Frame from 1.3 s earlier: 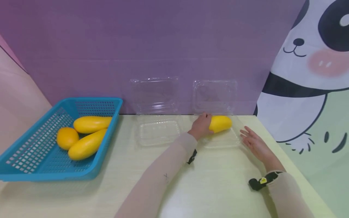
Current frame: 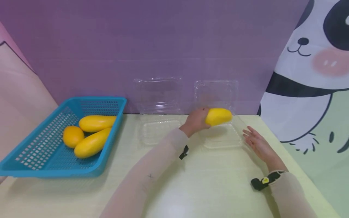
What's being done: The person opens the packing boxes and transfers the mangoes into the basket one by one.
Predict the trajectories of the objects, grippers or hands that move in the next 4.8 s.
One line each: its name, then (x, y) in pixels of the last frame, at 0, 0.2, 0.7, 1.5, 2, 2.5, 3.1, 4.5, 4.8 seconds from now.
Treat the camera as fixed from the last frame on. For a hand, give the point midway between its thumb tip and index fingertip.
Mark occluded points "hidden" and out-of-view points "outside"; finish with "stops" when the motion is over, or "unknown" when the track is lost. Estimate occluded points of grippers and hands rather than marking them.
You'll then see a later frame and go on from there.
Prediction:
yellow mango: (218, 117) (216, 113) (202, 109) (174, 114) (145, 111) (135, 118) (115, 119) (92, 123) (90, 125)
left hand: (211, 118) (209, 115) (196, 111) (168, 116) (140, 115) (128, 121) (108, 123) (84, 126) (82, 127)

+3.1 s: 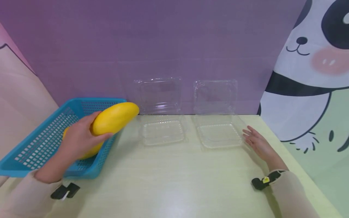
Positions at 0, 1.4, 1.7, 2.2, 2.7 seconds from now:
yellow mango: (115, 119) (92, 123) (90, 125) (95, 124) (96, 124)
left hand: (108, 123) (85, 126) (83, 127) (89, 126) (93, 127)

